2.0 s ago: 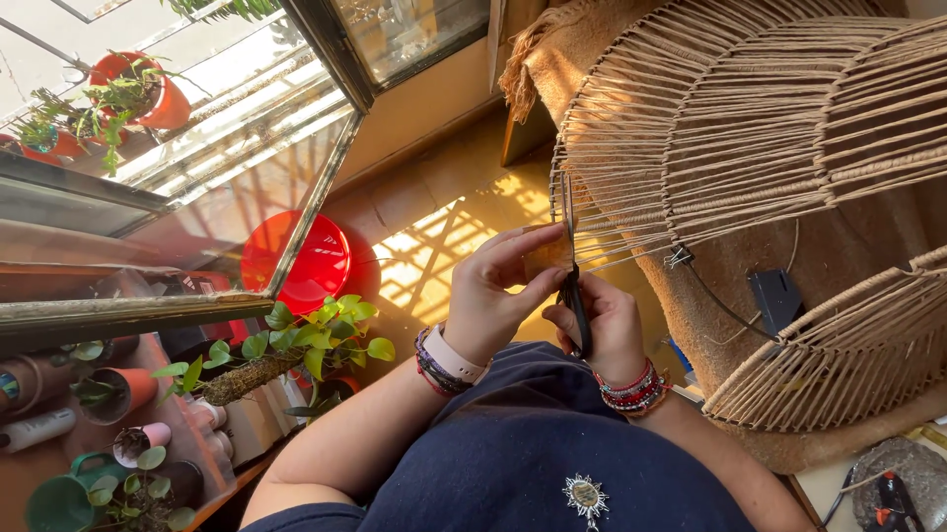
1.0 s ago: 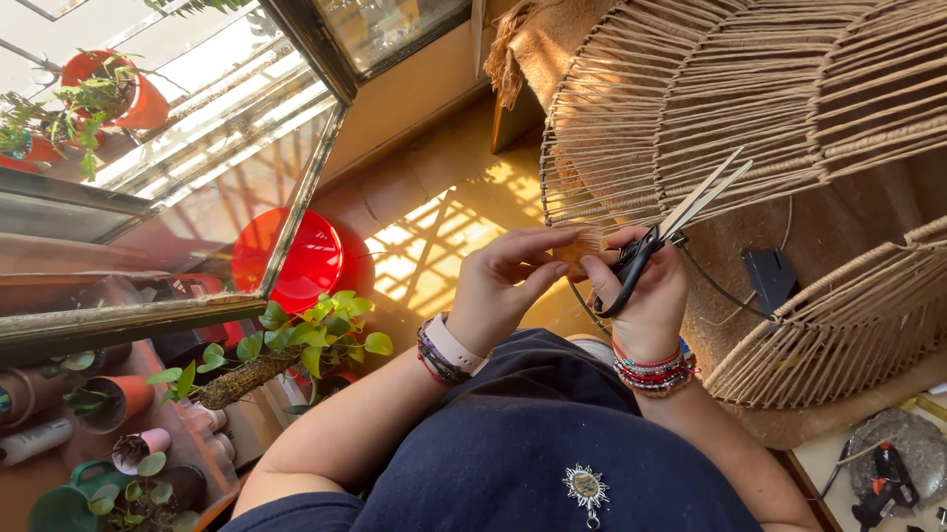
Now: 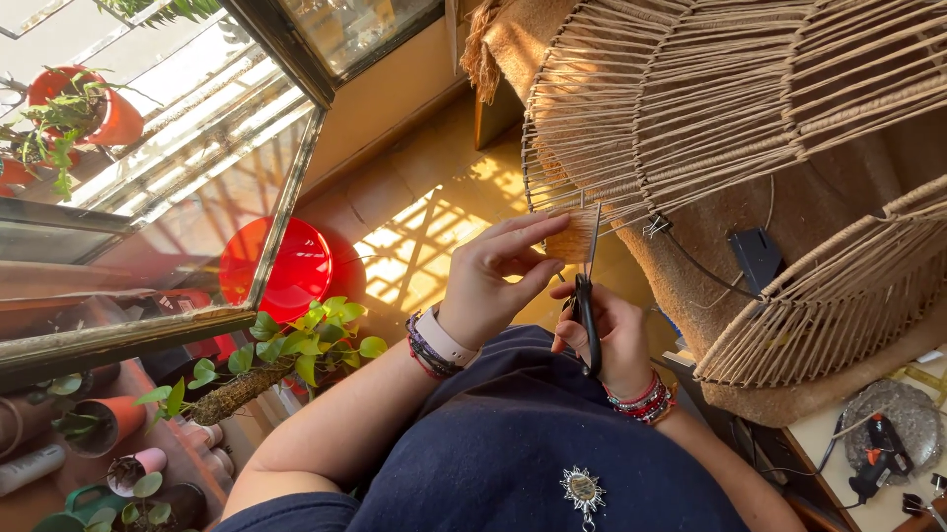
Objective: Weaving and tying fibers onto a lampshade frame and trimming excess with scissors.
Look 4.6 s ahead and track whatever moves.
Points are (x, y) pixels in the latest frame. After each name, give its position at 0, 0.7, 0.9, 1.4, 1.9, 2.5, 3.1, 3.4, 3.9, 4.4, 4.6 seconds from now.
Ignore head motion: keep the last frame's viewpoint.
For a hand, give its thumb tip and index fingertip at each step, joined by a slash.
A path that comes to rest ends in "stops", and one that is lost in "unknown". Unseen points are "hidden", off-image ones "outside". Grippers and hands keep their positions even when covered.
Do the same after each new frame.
black-handled scissors: (584, 284) (588, 281) (589, 281) (633, 330) (623, 333) (631, 337) (647, 324) (639, 320) (636, 313) (661, 321) (738, 329)
small piece of tan tape: (570, 236) (574, 243) (576, 251) (571, 276) (591, 293) (581, 273) (590, 295) (590, 297) (591, 290) (616, 300) (672, 310)
left hand: (560, 262)/(559, 215) (567, 269)/(568, 221) (572, 279)/(572, 231) (558, 310)/(579, 254) (576, 323)/(604, 277) (561, 313)/(592, 265) (571, 313)/(595, 280) (572, 315)/(597, 281) (572, 309)/(598, 276) (598, 305)/(633, 264) (657, 313)/(699, 266)
right hand: (552, 322)/(555, 290) (552, 316)/(560, 294) (554, 309)/(561, 292) (640, 389)/(624, 360) (642, 395)/(624, 352) (654, 394)/(646, 358) (672, 387)/(656, 346) (664, 378)/(650, 339) (659, 372)/(648, 334) (675, 378)/(673, 350) (710, 385)/(711, 347)

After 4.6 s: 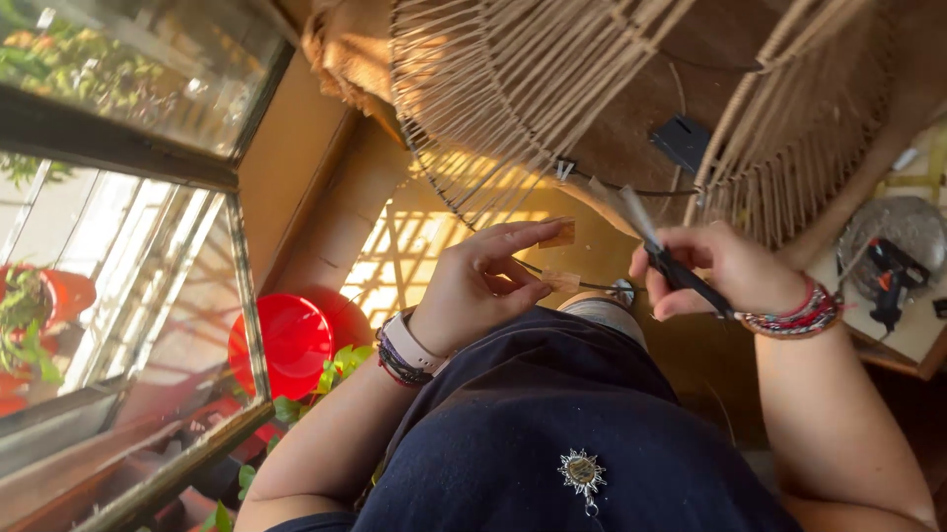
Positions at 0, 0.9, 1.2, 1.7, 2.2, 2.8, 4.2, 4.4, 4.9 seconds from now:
black-handled scissors: (656, 251) (849, 233) outside outside outside (846, 341) (868, 243) stops
small piece of tan tape: (561, 279) (920, 238) outside outside outside (865, 340) (820, 321) (864, 419) hidden
long tan fiber cord: hidden hidden hidden hidden hidden hidden (756, 443) (756, 443) (749, 512)
left hand: (551, 288)/(566, 226) (917, 240)/(919, 216) outside/(937, 197) outside outside (857, 335)/(849, 264) (811, 329)/(823, 314) (862, 425)/(867, 412) (883, 509)/(876, 509)
right hand: (649, 319)/(640, 279) (833, 249)/(846, 240) outside outside outside (862, 394)/(850, 368) (863, 323)/(870, 323) (856, 423)/(854, 428) (756, 504)/(757, 497)

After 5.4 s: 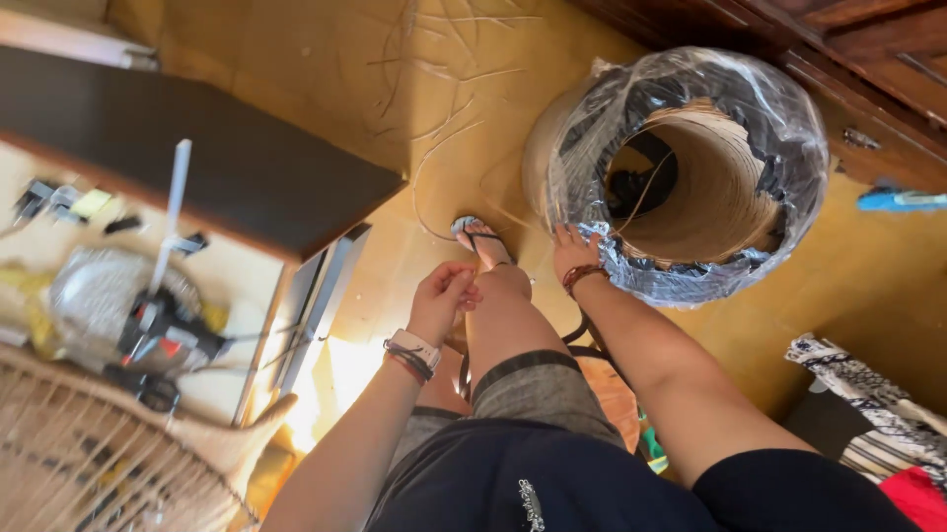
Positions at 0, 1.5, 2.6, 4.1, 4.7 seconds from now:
long tan fiber cord: (621, 226) outside outside outside outside
left hand: (467, 275)/(473, 270) outside outside outside outside
right hand: (563, 250)/(555, 236) outside outside outside outside

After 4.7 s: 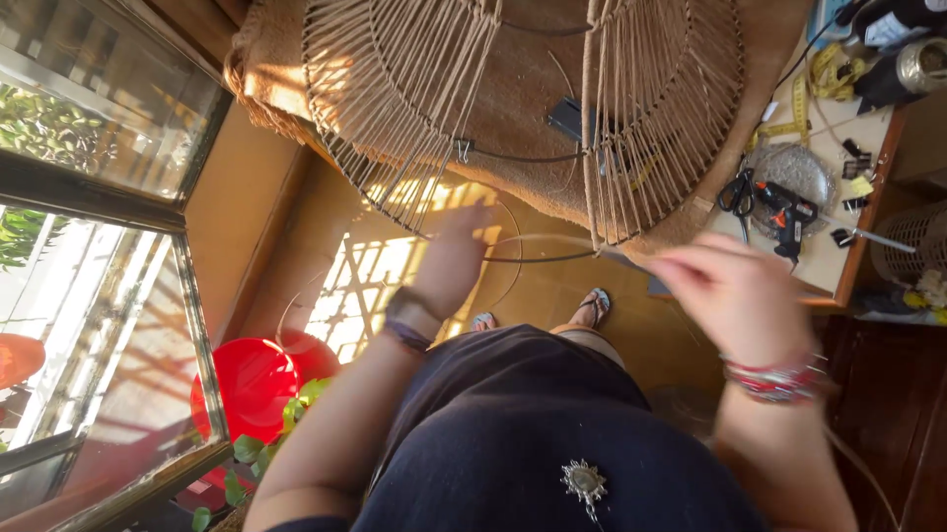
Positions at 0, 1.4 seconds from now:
long tan fiber cord: (570, 241) (610, 246)
left hand: (467, 255)/(481, 235) (381, 220)/(361, 224)
right hand: (662, 266)/(664, 262) (740, 253)/(755, 259)

